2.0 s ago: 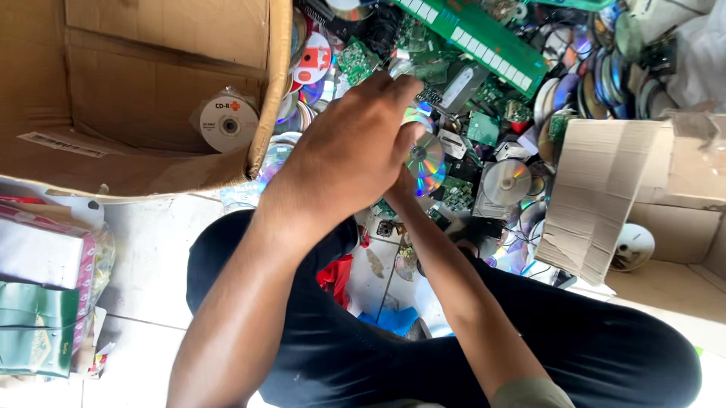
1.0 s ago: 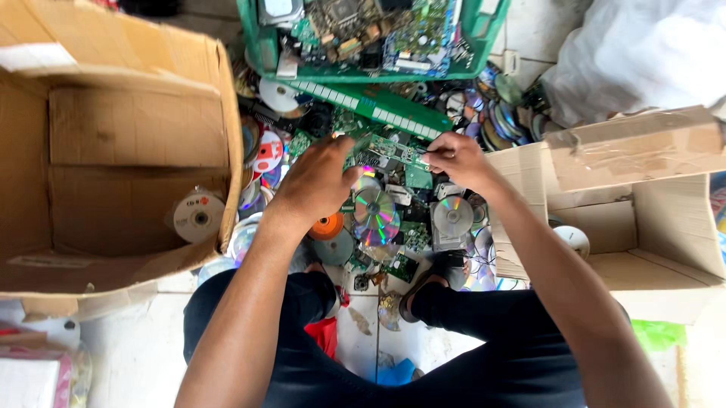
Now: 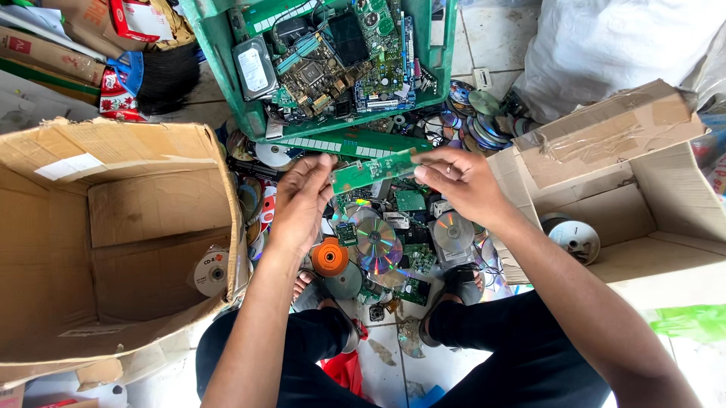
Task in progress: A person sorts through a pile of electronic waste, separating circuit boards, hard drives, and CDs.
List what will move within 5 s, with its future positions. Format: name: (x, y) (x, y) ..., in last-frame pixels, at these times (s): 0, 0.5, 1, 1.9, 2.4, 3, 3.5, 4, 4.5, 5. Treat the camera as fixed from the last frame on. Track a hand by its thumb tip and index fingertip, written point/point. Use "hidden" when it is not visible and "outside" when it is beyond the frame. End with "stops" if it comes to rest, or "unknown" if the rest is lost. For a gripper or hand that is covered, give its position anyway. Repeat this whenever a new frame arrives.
narrow green circuit board: (374, 171) (378, 171) (383, 180) (374, 51) hidden hidden hidden hidden hidden hidden
small green circuit board with blue port: (346, 233) (346, 233) (346, 233) (346, 233) (346, 233) (346, 233) (343, 237) (356, 203) (391, 188) (392, 183)
left hand: (322, 161)/(333, 162) (337, 171)/(335, 160) (352, 189)/(346, 183) (392, 226)/(377, 219) (215, 175)/(223, 181) (185, 175)/(194, 168) (198, 173)/(207, 166) (273, 172)/(278, 163) (371, 180)/(372, 175) (376, 194)/(374, 173)
right hand: (416, 174)/(412, 160) (417, 174)/(415, 148) (404, 187)/(407, 176) (363, 61)/(375, 46) (366, 184)/(357, 186) (344, 246)/(344, 227) (350, 250)/(341, 221) (347, 216)/(358, 189) (416, 178)/(399, 183) (416, 187)/(411, 176)

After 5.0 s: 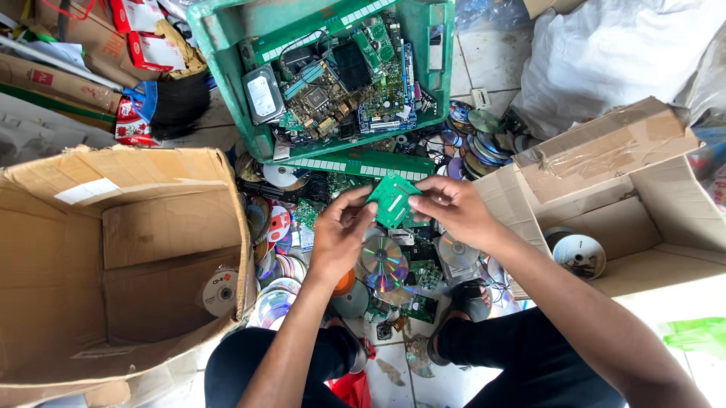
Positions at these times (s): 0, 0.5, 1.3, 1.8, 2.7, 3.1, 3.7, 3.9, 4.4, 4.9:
small green circuit board with blue port: (392, 199) (392, 195) (409, 205) (401, 208) (416, 208) (414, 203) (407, 207) (411, 203) (416, 209) (415, 212)
left hand: (378, 210)/(375, 191) (372, 211)/(365, 190) (385, 216)/(389, 221) (382, 218)/(392, 223) (420, 238)/(408, 236) (397, 225)/(396, 224) (379, 225)/(380, 205) (385, 224)/(382, 208) (408, 235)/(400, 230) (406, 235)/(398, 232)
right hand: (415, 204)/(411, 193) (416, 209)/(412, 187) (429, 193)/(423, 181) (415, 214)/(414, 198) (428, 194)/(424, 184) (430, 194)/(430, 181) (429, 203)/(427, 197) (428, 205)/(428, 195) (413, 219)/(417, 187) (415, 220)/(419, 196)

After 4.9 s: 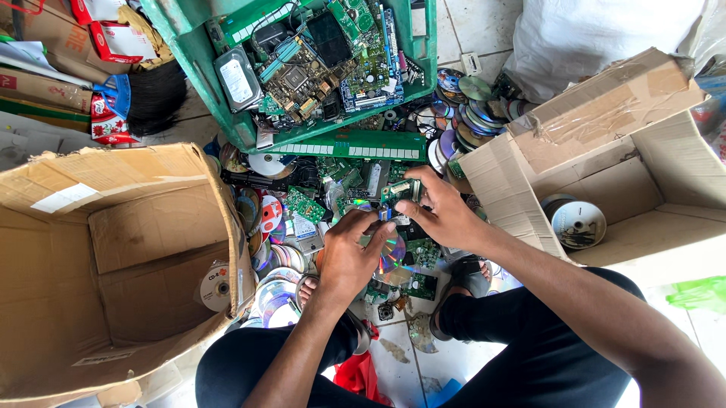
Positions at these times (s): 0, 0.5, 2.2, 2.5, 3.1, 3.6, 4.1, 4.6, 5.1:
small green circuit board with blue port: (399, 196) (383, 219) hidden hidden hidden hidden hidden hidden hidden
small stack of CDs with white label: (387, 249) (387, 249) (371, 243) (369, 245) (371, 262) (368, 225) (367, 187) (349, 189) (365, 205)
left hand: (391, 221)/(382, 219) (357, 218)/(350, 212) (437, 377)/(439, 360) (440, 386)/(441, 353) (422, 373)/(423, 343) (408, 355)/(414, 335) (366, 261)/(356, 242) (330, 193)/(323, 183) (358, 197)/(359, 190)
right hand: (400, 203)/(403, 178) (394, 210)/(394, 205) (381, 237)/(378, 230) (376, 242)/(374, 224) (382, 263)/(381, 244) (379, 225)/(387, 223) (382, 180)/(387, 175) (375, 195)/(371, 171) (375, 239)/(348, 161)

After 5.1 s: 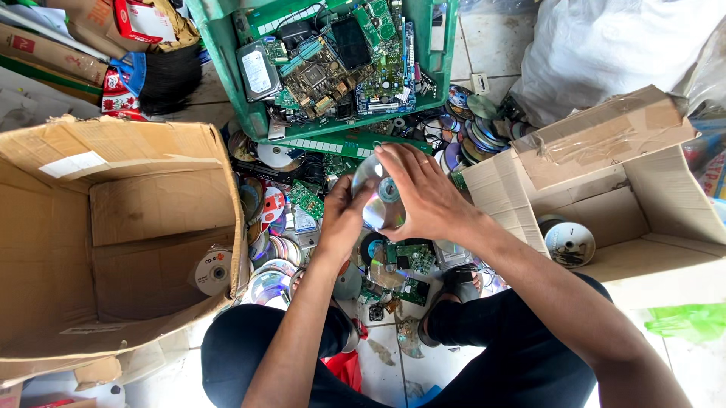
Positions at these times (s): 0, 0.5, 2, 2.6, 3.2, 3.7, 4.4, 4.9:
small stack of CDs with white label: (382, 190) (383, 196) (402, 182) (381, 184) (382, 166) (374, 195) (497, 127) (593, 251)
left hand: (375, 184)/(376, 178) (373, 178)/(387, 176) (396, 198)/(398, 191) (360, 191)/(369, 197) (349, 185)/(348, 180) (338, 186)/(345, 175) (375, 215)/(363, 188) (329, 230)/(321, 232)
right hand: (384, 227)/(373, 146) (383, 228)/(376, 157) (389, 218)/(398, 144) (399, 199)/(416, 139) (412, 173)/(412, 159) (413, 193)/(415, 197) (538, 142)/(544, 131) (618, 250)/(623, 248)

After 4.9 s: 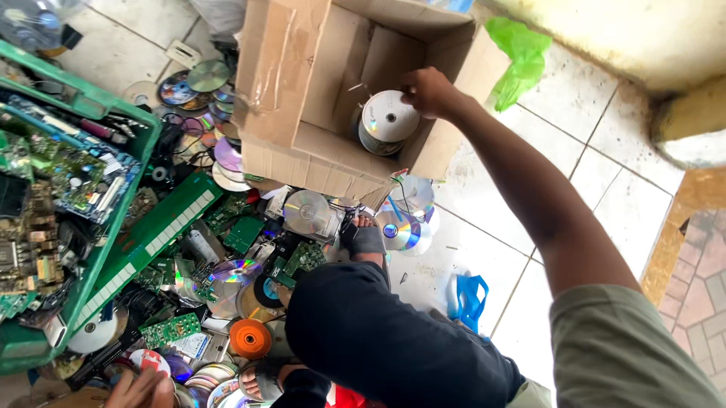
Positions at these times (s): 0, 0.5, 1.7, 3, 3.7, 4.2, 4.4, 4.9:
small stack of CDs with white label: (390, 117) (380, 129) (365, 129) stops
green circuit board with black connector: (243, 233) (243, 233) (243, 233) (50, 282) (0, 323) outside (5, 328) outside
left hand: (164, 380)/(161, 388) (192, 395)/(146, 385) outside outside/(25, 400) outside outside outside outside
right hand: (403, 98)/(404, 94) (393, 127)/(378, 96) (239, 233)/(240, 223) (62, 311)/outside (21, 329)/outside (19, 326)/outside (26, 321)/outside (31, 315)/outside

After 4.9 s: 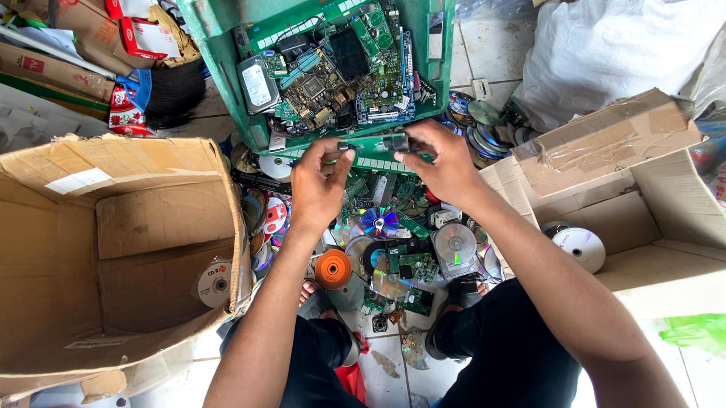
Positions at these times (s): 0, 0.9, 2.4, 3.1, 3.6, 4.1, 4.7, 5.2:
green circuit board with black connector: (372, 145) (382, 146) (356, 139) (373, 146) (354, 168) (382, 201) (363, 139) (316, 70)
left hand: (346, 151)/(341, 145) (347, 164)/(348, 161) (347, 161)/(349, 154) (369, 166)/(370, 158) (337, 156)/(347, 146) (359, 192)/(339, 191) (394, 268)/(376, 261) unknown
right hand: (400, 156)/(398, 133) (422, 137)/(412, 137) (382, 172)/(374, 173) (390, 164)/(391, 165) (373, 181)/(373, 166) (397, 195)/(394, 183) (372, 138)/(378, 135) (337, 96)/(342, 86)

